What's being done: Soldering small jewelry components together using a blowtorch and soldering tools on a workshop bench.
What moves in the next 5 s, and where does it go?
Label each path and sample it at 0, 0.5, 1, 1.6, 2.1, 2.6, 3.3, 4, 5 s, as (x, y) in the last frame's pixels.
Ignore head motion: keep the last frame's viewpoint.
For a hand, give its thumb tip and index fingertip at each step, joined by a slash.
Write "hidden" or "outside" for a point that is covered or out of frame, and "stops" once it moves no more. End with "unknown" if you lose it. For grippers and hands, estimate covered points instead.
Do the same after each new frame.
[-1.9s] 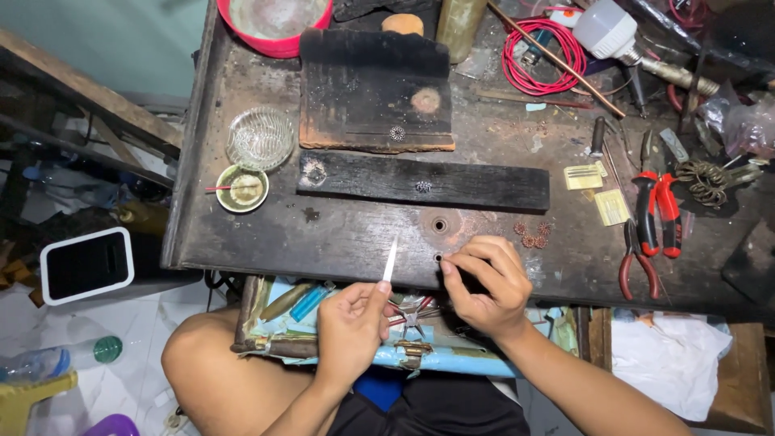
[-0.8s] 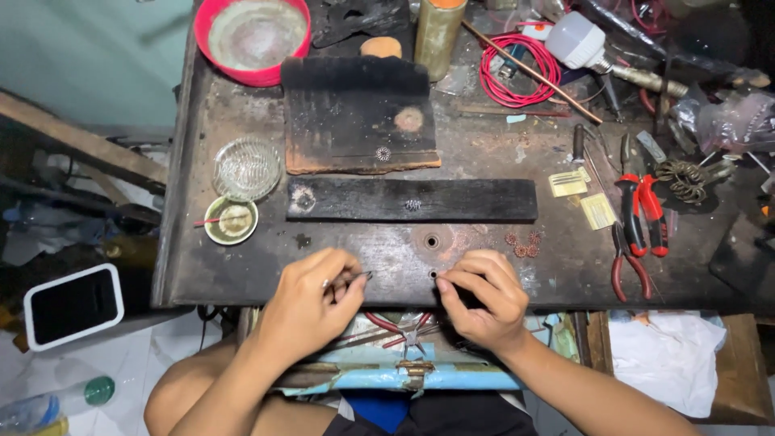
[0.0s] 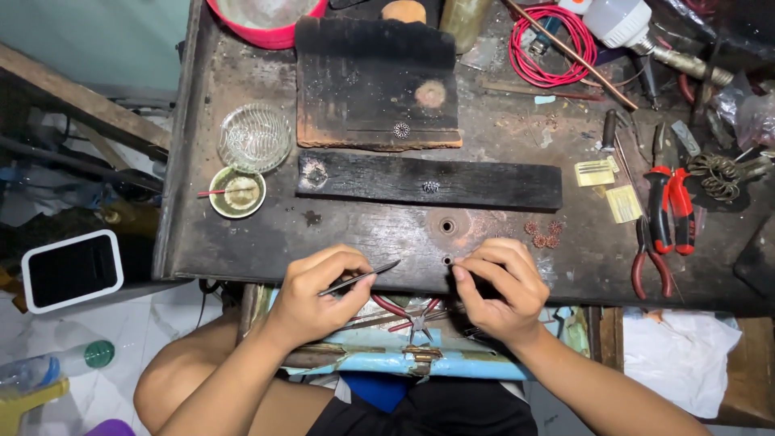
metal tweezers: (360, 277) (363, 276) (363, 276) (365, 276) (360, 260) (384, 189) (387, 191) stops
left hand: (372, 275)/(372, 273) (374, 274)/(374, 274) (375, 274)/(375, 272) (375, 273)/(376, 271) (376, 255)/(374, 256) (404, 186)/(400, 187) (405, 188)/(395, 192) (409, 187)/(402, 191) (410, 187)/(403, 191)
right hand: (456, 264)/(455, 267) (458, 263)/(457, 267) (457, 263)/(456, 268) (457, 264)/(457, 268) (456, 265)/(456, 268) (413, 271)/(417, 237) (384, 271)/(408, 208) stops

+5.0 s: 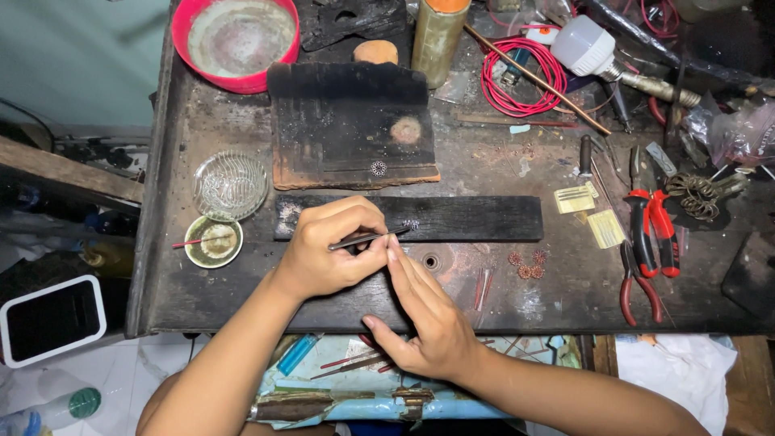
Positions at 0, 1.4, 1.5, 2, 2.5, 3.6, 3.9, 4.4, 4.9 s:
metal tweezers: (367, 239) (367, 238) (367, 238) (366, 239) (399, 276) (399, 305) stops
bent-neck blowtorch: hidden hidden hidden hidden hidden hidden hidden (130, 382) (429, 309)
blue lighter: (297, 354) (297, 354) (297, 354) (297, 354) (297, 354) (297, 354) (297, 354) (297, 354) (332, 343)
left hand: (387, 233)/(379, 237) (388, 232)/(379, 236) (388, 232)/(378, 237) (387, 233)/(377, 237) (397, 281)/(386, 299) (85, 172)/(91, 163) (82, 205)/(87, 196) outside (315, 356)/(304, 363)
right hand: (367, 317)/(391, 254) (365, 315)/(391, 253) (365, 316)/(391, 254) (366, 317)/(389, 255) (407, 343)/(417, 330) (481, 328)/(470, 330) (456, 338)/(445, 339) outside/(350, 368) (411, 400)/(400, 367)

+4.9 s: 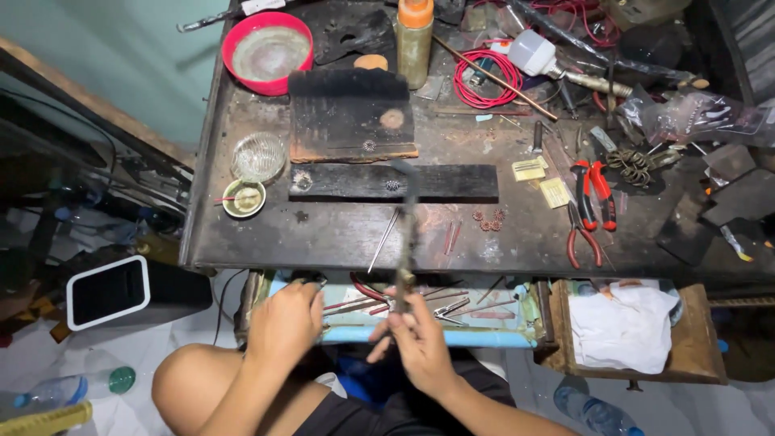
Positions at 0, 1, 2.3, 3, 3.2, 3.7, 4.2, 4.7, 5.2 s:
metal tweezers: (381, 242) (381, 242) (381, 242) (381, 242) (391, 240) (447, 213) (440, 191) (430, 204) (426, 207)
bent-neck blowtorch: (407, 248) (426, 271) (398, 274) (360, 256) (364, 255) stops
blue lighter: (334, 280) (402, 242) hidden (310, 303) stops
left hand: (319, 297)/(310, 304) (398, 206)/(411, 253) (350, 306)/(333, 283) (352, 313)/(349, 295) (359, 310)/(354, 296) stops
right hand: (390, 316)/(383, 295) (407, 351)/(434, 302) (380, 352)/(409, 301) (377, 283)/(370, 249) (370, 268)/(374, 265) (444, 251)/(446, 225) (456, 204)/(453, 195) (445, 215)/(445, 209) (441, 217)/(441, 212)

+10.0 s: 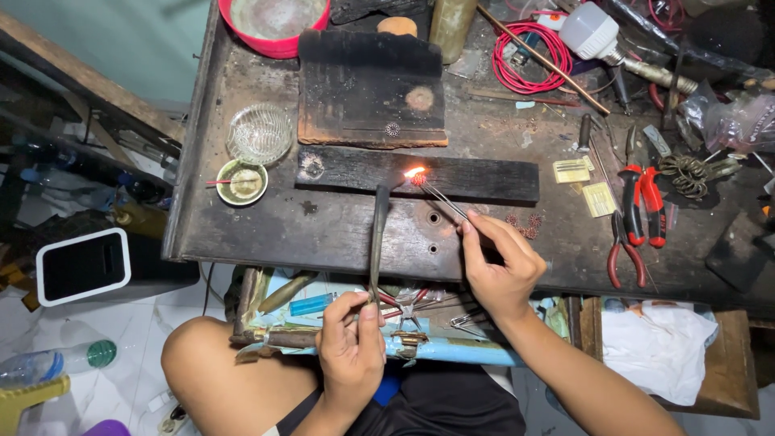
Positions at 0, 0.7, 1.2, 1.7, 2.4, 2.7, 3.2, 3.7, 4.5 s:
bent-neck blowtorch: (375, 246) (383, 244) (382, 244) (383, 244) (379, 244) (373, 244) (374, 245) (380, 246) (27, 217)
left hand: (371, 313)/(368, 298) (378, 309)/(375, 294) (376, 309)/(375, 294) (377, 308)/(376, 293) (374, 308)/(372, 295) (368, 309)/(367, 296) (369, 308)/(368, 295) (372, 307)/(372, 295) (7, 226)/(46, 225)

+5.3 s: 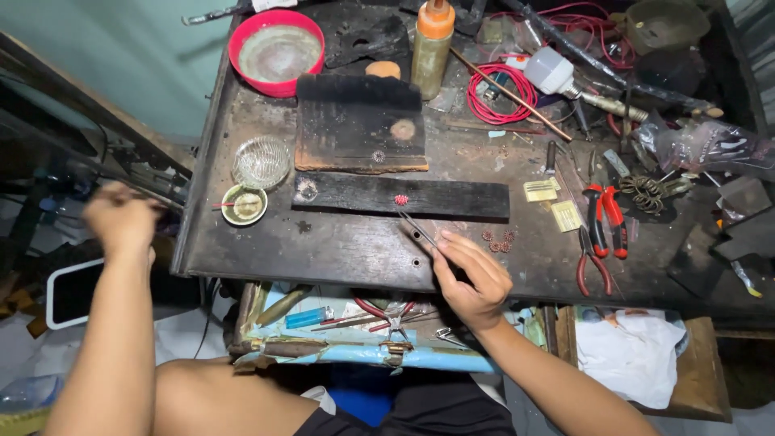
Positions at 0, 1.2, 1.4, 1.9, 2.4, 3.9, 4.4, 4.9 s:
metal tweezers: (425, 236) (363, 195) (364, 188) (364, 186) (357, 194) (354, 190) (344, 181) (322, 156)
small coiled wire ring: (401, 200) (401, 200) (401, 200) (401, 200) (403, 198) (401, 188) (388, 178) (358, 157)
left hand: (138, 212)/(132, 187) (343, 191)/(352, 194) (348, 186)/(357, 186) (350, 185)/(360, 185) (348, 194)/(358, 192) (341, 189)/(352, 190) (330, 182)/(342, 180) (307, 157)/(319, 160)
right hand: (432, 246)/(436, 246) (426, 260)/(428, 253) stops

